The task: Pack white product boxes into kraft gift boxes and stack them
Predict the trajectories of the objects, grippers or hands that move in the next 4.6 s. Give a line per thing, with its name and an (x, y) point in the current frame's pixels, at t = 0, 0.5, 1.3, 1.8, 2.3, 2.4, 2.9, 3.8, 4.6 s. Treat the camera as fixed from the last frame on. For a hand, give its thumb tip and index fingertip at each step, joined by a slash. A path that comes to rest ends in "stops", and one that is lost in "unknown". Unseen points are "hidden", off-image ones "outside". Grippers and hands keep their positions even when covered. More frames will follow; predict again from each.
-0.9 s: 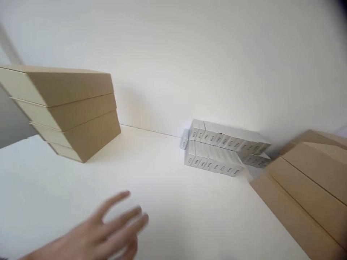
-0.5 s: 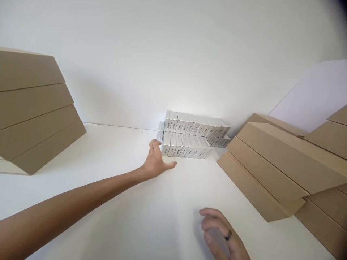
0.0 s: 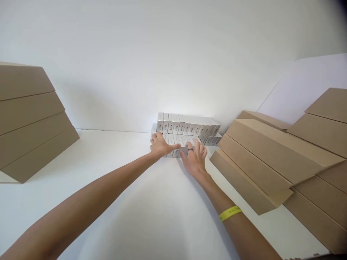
bunch of white product boxes: (170, 143) (165, 143) (162, 144) (162, 144) (164, 144) (165, 145) (166, 147) (168, 147) (151, 157)
left hand: (178, 145)/(163, 136) (167, 146)/(161, 139) (165, 150)/(157, 142) (167, 150)/(157, 143) (166, 150)/(159, 142) (168, 148)/(160, 141) (173, 141)/(164, 135) (174, 143)/(165, 136) (159, 156)/(151, 145)
right hand: (182, 150)/(186, 144) (177, 152)/(184, 144) (170, 150)/(177, 146) (174, 146)/(184, 144) (181, 145)/(194, 143) (182, 146)/(195, 144) (185, 148)/(194, 147) (181, 152)/(203, 144) (180, 145)/(195, 142)

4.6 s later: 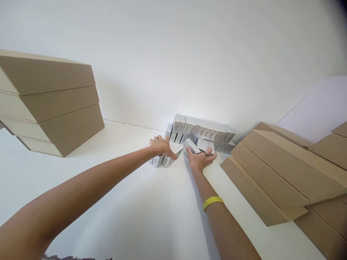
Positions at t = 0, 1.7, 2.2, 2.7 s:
bunch of white product boxes: (166, 154) (119, 140) (120, 144) (112, 147)
bunch of white product boxes: (200, 147) (200, 158) (199, 158) (197, 159)
left hand: (174, 154)/(166, 143) (119, 130)/(115, 132) (133, 131)/(126, 125) (133, 181)/(130, 170)
right hand: (193, 147)/(208, 146) (191, 160)/(208, 155) (190, 161)/(208, 154) (189, 166)/(208, 154)

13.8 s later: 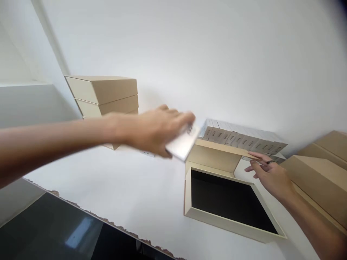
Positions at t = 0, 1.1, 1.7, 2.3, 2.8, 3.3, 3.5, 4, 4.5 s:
kraft gift box with black lining: hidden (224, 193) (225, 193) (228, 194) (233, 195) (229, 192) (229, 193) (228, 195) (225, 191)
pair of white product boxes: (183, 141) (213, 192) (215, 194) (204, 202) stops
pair of white product boxes: hidden (155, 128) (155, 128) (155, 128) (155, 128) (157, 125) (155, 127) (183, 172) (255, 192)
left hand: (171, 155)/(189, 129) (211, 208)/(214, 182) (228, 225)/(213, 189) (216, 231)/(215, 198) (227, 225)/(226, 182) (153, 134)/(165, 119) (151, 135)/(158, 125) (175, 178)/(186, 161) (238, 212)/(242, 184)

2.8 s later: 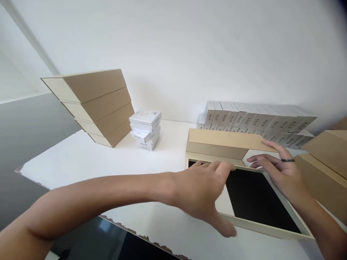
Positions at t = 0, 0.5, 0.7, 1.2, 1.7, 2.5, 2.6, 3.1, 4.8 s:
kraft gift box with black lining: (244, 186) (238, 183) (239, 185) (238, 187) (233, 182) (226, 183) (226, 183) (222, 180) (228, 181)
pair of white product boxes: (145, 120) (147, 117) (145, 119) (178, 168) (271, 187) (263, 182) (259, 188) (258, 204) hidden
left hand: (233, 233)/(232, 176) (142, 128)/(156, 109) (140, 130)/(150, 117) (166, 178)/(181, 155) (249, 213)/(253, 177) (269, 211)/(254, 173) (268, 218)/(248, 180) (272, 245)/(247, 189) unknown

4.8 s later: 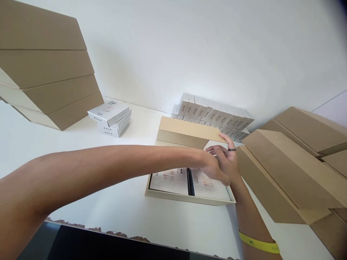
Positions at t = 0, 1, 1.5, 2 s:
right hand: (215, 145)/(218, 134) (215, 145)/(219, 134) (234, 142)/(224, 139) (224, 151)/(227, 145)

